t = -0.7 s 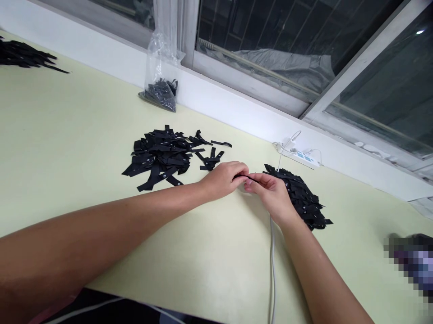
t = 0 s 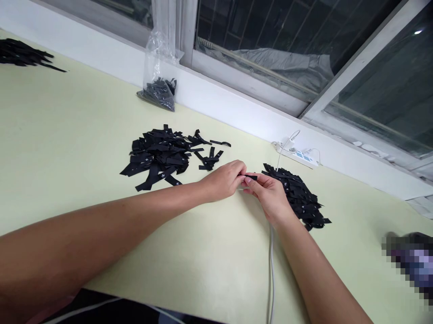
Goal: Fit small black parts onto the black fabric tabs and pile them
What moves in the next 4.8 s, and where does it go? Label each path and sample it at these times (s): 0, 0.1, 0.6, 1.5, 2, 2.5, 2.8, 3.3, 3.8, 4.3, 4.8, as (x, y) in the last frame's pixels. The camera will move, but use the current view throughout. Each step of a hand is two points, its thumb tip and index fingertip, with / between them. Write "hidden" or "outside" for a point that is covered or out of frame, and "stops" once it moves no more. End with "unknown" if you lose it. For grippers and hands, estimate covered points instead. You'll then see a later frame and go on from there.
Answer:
black fabric tab: (248, 177) (248, 177) (247, 175) (247, 175) (247, 176) (248, 176) (249, 176) (253, 175) (249, 176) (260, 172) (256, 174)
left hand: (244, 177)/(242, 179) (243, 176)/(243, 179) (245, 176)/(244, 177) (243, 177)/(244, 179) (243, 177)/(243, 179) (244, 177)/(244, 178) (244, 179)/(246, 177) (244, 179)/(247, 179) (244, 179)/(246, 178) (240, 172)/(246, 176) (242, 169)/(250, 167)
right hand: (244, 178)/(242, 175) (244, 178)/(242, 175) (246, 176)/(246, 175) (246, 177)/(246, 176) (246, 177)/(246, 176) (246, 177)/(246, 176) (249, 173)/(250, 175) (252, 173)/(255, 175) (248, 175)/(251, 174) (258, 170)/(260, 169) (255, 171)/(258, 171)

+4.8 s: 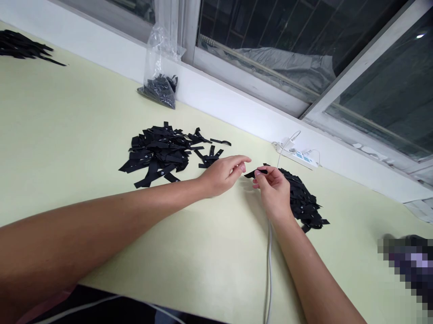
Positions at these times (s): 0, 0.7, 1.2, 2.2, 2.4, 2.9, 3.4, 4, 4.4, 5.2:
left hand: (242, 167)/(250, 166) (241, 168)/(241, 170) (241, 170)/(241, 171) (237, 172)/(238, 173) (239, 172)/(240, 173) (236, 172)/(238, 174) (239, 172)/(240, 173) (245, 177)/(247, 173) stops

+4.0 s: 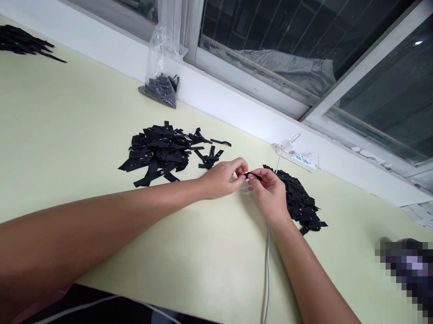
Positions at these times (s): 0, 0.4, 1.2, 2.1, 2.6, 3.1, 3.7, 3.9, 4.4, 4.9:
black fabric tab: (250, 175) (248, 174) (248, 175) (249, 174) (249, 174) (250, 174) (277, 172) (275, 173) (271, 173) (269, 173)
left hand: (245, 178)/(247, 174) (244, 177)/(247, 176) (244, 178)/(247, 176) (244, 179)/(246, 175) (244, 179)/(247, 175) (245, 179)/(247, 176) (242, 156)/(238, 160) (236, 151)/(237, 158) (242, 160)/(237, 164) (246, 166)/(241, 169)
right hand: (248, 175)/(251, 173) (248, 175)/(251, 174) (249, 175)/(252, 175) (251, 174)/(254, 174) (251, 173)/(255, 173) (252, 172)/(256, 172) (275, 169)/(278, 171) (272, 170)/(275, 171) (269, 170)/(271, 171) (267, 170)/(270, 171)

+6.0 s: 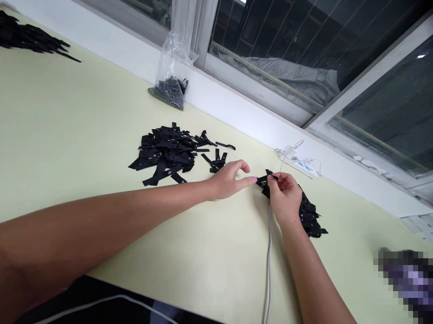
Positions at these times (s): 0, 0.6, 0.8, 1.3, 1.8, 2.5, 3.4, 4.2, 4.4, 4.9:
black fabric tab: (268, 178) (268, 178) (267, 178) (300, 184) hidden hidden hidden hidden hidden hidden
black fabric tab: hidden hidden hidden hidden hidden hidden hidden (247, 186) (248, 185) (249, 176)
left hand: (257, 179)/(249, 175) (257, 179)/(250, 175) (255, 177)/(248, 175) (245, 176)/(245, 172) (241, 160)/(242, 161) (220, 160)/(221, 163) (223, 150)/(226, 151) (250, 179)/(246, 179) (249, 179)/(244, 180) (235, 167)/(240, 167)
right hand: (269, 176)/(272, 177) (269, 175)/(272, 177) (269, 175)/(272, 177) (294, 183)/(301, 186) (321, 184)/(324, 183) (277, 180)/(275, 182) (274, 181)/(272, 183) (253, 182)/(247, 181) (253, 183)/(251, 185) (256, 183)/(254, 183)

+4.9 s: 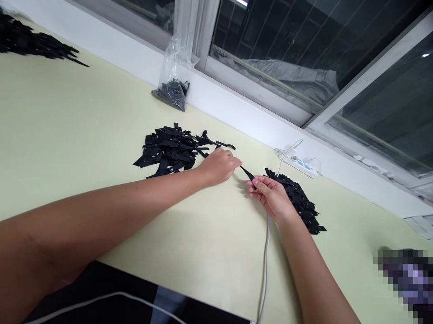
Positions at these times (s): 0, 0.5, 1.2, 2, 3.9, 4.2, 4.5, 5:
black fabric tab: (248, 174) (250, 177) (242, 179) (243, 179) (263, 174) (264, 174) (274, 172) (259, 174)
left hand: (234, 165)/(239, 166) (244, 183)/(247, 183) (237, 182)/(244, 188) (237, 179)/(248, 184) unknown
right hand: (253, 180)/(252, 180) (247, 180)/(245, 181) (243, 185)/(238, 180) (242, 183)/(240, 179) (268, 169)/(260, 174) (269, 170)/(262, 174) (276, 169)/(272, 174) (264, 171)/(263, 177)

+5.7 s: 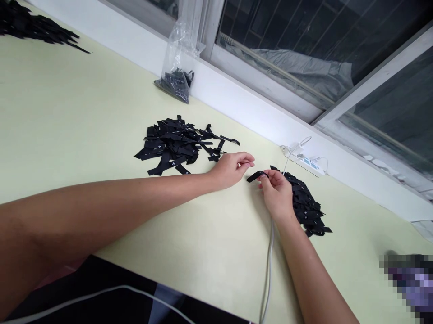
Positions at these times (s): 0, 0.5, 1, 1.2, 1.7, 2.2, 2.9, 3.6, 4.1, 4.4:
left hand: (249, 165)/(255, 163) (255, 171)/(255, 173) (252, 172)/(254, 169) (250, 169)/(254, 169) (256, 171)/(260, 171) (257, 174)/(261, 176) (257, 171)/(258, 173) (257, 175)/(261, 178) (256, 174)/(257, 175) (255, 172)/(255, 174)
right hand: (261, 174)/(260, 174) (254, 178)/(252, 181) (253, 180)/(252, 184) (254, 178)/(251, 182) (255, 175)/(257, 178) (259, 174)/(263, 174) (270, 173)/(274, 173) (261, 173)/(265, 173) (260, 173)/(263, 173) (259, 174)/(260, 174)

